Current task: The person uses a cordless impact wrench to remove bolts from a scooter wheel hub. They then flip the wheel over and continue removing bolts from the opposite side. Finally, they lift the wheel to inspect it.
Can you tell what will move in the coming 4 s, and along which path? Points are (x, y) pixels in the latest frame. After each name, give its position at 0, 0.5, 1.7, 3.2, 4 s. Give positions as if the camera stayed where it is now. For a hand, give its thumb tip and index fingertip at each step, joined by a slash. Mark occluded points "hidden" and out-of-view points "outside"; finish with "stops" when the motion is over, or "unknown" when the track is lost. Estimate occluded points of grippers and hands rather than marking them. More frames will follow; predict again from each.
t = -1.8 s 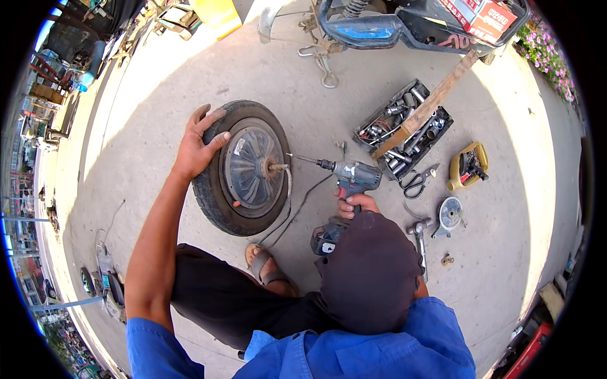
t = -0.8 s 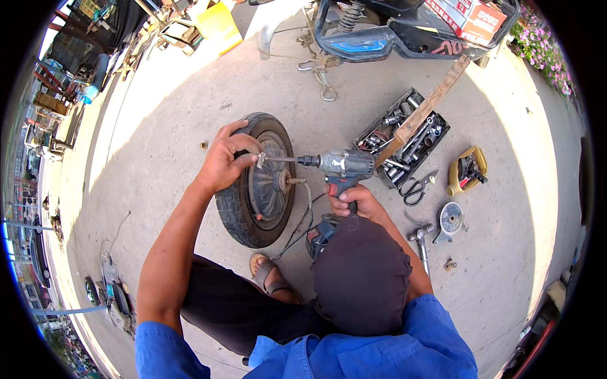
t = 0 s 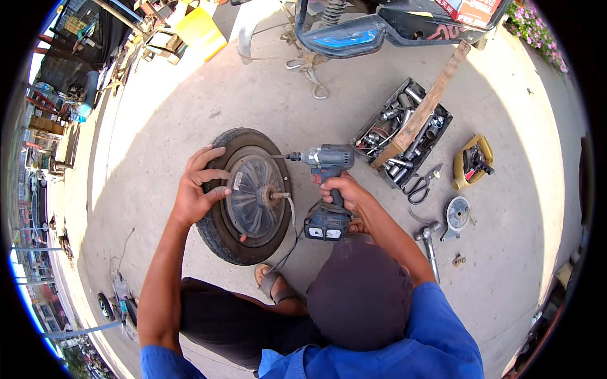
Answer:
left hand: (230, 196)/(230, 178) (226, 193)/(228, 177) (225, 192)/(231, 178) (223, 189)/(210, 147) (224, 186)/(211, 144)

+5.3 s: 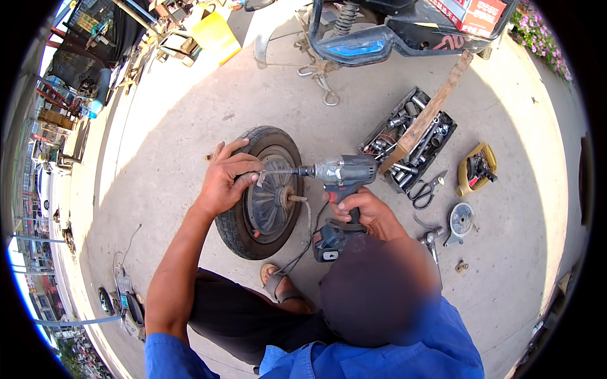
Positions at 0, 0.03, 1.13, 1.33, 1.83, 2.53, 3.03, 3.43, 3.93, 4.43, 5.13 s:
cordless impact wrench: (343, 188) (343, 188) (341, 190) (342, 191) (371, 202) (381, 207) stops
long thin driver bit: (278, 171) (278, 172) (276, 170) (275, 170) (269, 172) (275, 174) (276, 179) (311, 167) (354, 160) (346, 164) (345, 167)
left hand: (255, 180)/(261, 169) (254, 179)/(260, 170) (251, 169)/(253, 170) (250, 167)/(252, 168) (247, 166)/(250, 168) (251, 169)/(255, 170) (257, 171)/(258, 172) (264, 168)/(264, 167) (261, 176)/(258, 170) (258, 177)/(253, 169) (257, 174)/(253, 156)
right hand: (344, 206)/(327, 198) (344, 207)/(326, 198) (339, 210)/(322, 201) (342, 211)/(324, 202) (367, 215)/(361, 211) (342, 187)/(345, 197) (286, 184)/(287, 194) (321, 174)/(322, 182) (356, 171)/(361, 177) (351, 171)/(352, 175) (346, 172)/(347, 177)

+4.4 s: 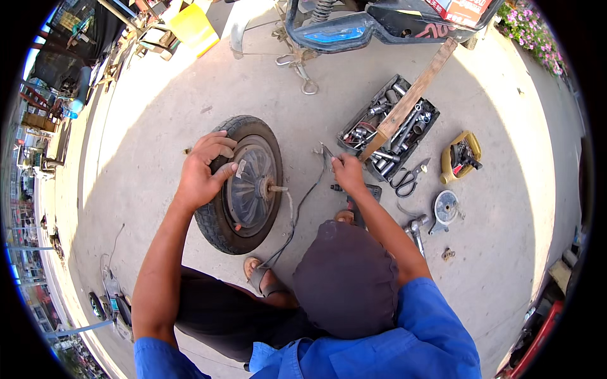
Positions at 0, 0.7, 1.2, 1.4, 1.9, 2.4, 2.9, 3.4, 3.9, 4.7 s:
cordless impact wrench: (364, 197) (364, 197) (364, 197) (364, 197) (364, 197) (364, 197) (364, 197) (362, 198) (352, 197) (327, 187)
long thin driver bit: (328, 153) (327, 156) (289, 160) (281, 169) stops
left hand: (236, 167)/(231, 159) (236, 164)/(230, 146) (218, 159)/(198, 136) (210, 165)/(192, 142) (210, 165)/(193, 142) (211, 166)/(194, 141) (216, 162)/(199, 137) stops
right hand: (333, 160)/(334, 165) (328, 161)/(330, 166) (295, 166)/(298, 166) (288, 174)/(290, 173) (286, 177)/(288, 176) (286, 175)/(289, 175) (286, 174)/(288, 171) (362, 211)/(374, 215) (347, 201)/(347, 199) (320, 196)/(320, 193)

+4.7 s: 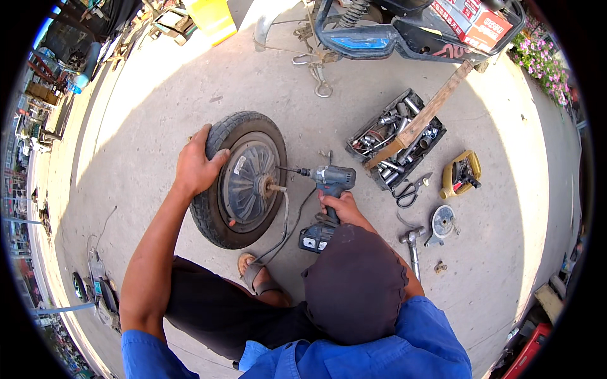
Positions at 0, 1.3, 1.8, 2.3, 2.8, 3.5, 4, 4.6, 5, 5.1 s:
cordless impact wrench: (332, 189) (333, 189) (356, 197) (368, 207) (374, 210) stops
long thin driver bit: (287, 170) (287, 169) (314, 174) (336, 184) stops
right hand: (322, 198)/(322, 196) (319, 196)/(317, 193) (346, 205)/(339, 201) (360, 216)/(363, 223) (344, 191)/(346, 188) (343, 188)/(346, 186) stops

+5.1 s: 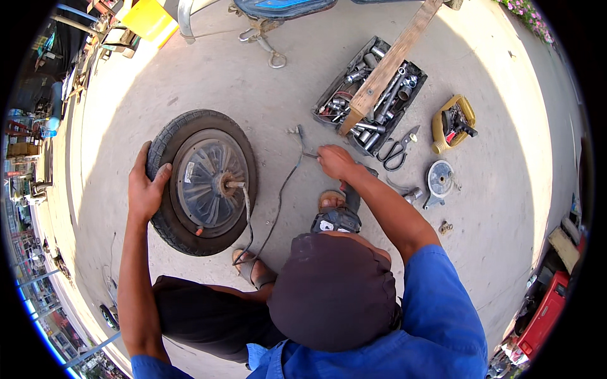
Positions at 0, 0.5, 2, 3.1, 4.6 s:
scooter wheel with hub motor: (203, 183) (202, 183) (202, 184) (223, 153) (189, 170)
long thin driver bit: (311, 155) (308, 154) (360, 185) hidden (212, 175)
left hand: (168, 166)/(151, 142) (165, 165)/(150, 142) (164, 158)/(148, 142) (174, 97)/(181, 121) (170, 144)/(152, 158)
right hand: (320, 160)/(322, 159) (317, 160)/(321, 159) (359, 192)/(360, 190) (364, 199)/(367, 199) (234, 168)/(239, 164)

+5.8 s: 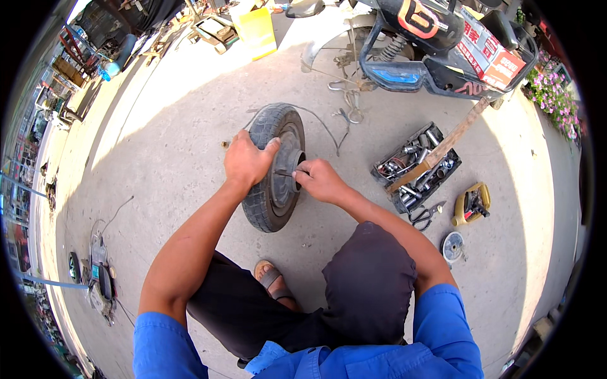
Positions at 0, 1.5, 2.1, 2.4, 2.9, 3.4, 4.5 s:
cordless impact wrench: hidden (388, 225) (388, 219) (368, 197) (350, 191) (351, 190) (339, 187)
right hand: (294, 175)/(299, 177) (387, 239)/(392, 242) (373, 230)/(371, 231) (356, 209)/(358, 204) (341, 204)/(342, 198) (339, 204)/(340, 193) (326, 202)/(326, 196)

